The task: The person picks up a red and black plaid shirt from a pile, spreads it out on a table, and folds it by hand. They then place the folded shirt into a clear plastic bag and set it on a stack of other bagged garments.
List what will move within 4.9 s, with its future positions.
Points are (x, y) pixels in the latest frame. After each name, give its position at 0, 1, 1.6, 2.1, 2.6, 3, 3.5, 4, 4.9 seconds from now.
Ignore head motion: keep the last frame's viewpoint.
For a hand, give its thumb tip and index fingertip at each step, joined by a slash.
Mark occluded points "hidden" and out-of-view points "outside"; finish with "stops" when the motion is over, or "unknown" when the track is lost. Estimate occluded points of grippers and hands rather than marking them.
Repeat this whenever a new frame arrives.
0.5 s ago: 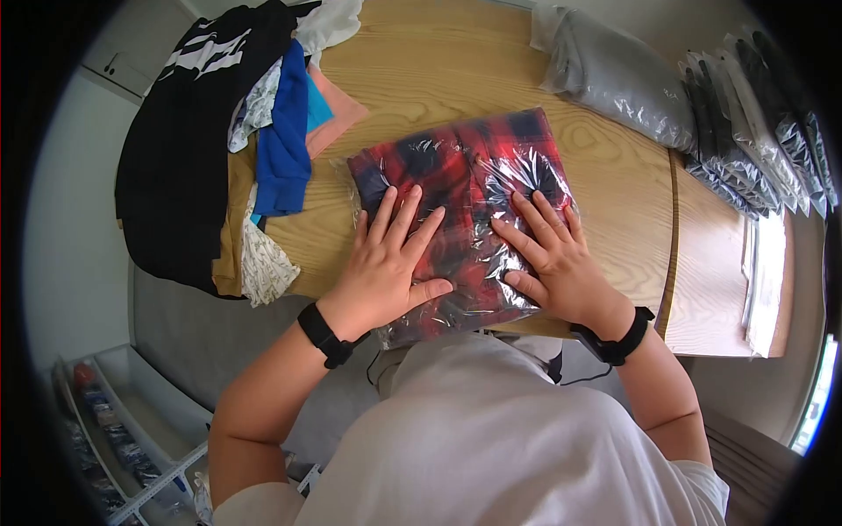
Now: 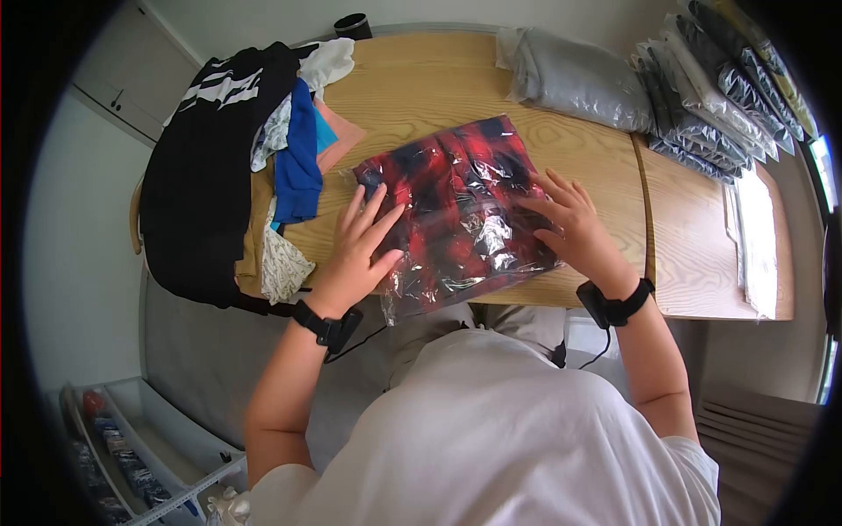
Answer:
red and black plaid shirt in clear plastic bag: (455, 213) (450, 169) (447, 146) (483, 216) (478, 215) (478, 215) (478, 215) (485, 217) (522, 206)
left hand: (395, 253)/(404, 213) (309, 180)/(322, 162) (342, 176)/(338, 160) (437, 222)/(418, 163) (457, 276)/(479, 223) (457, 278)/(475, 223) (375, 191)/(361, 183) (406, 198)/(400, 189) (442, 188)/(461, 191)
right hand: (537, 235)/(521, 198) (558, 209)/(560, 161) (577, 121)/(569, 128) (531, 243)/(527, 189) unknown

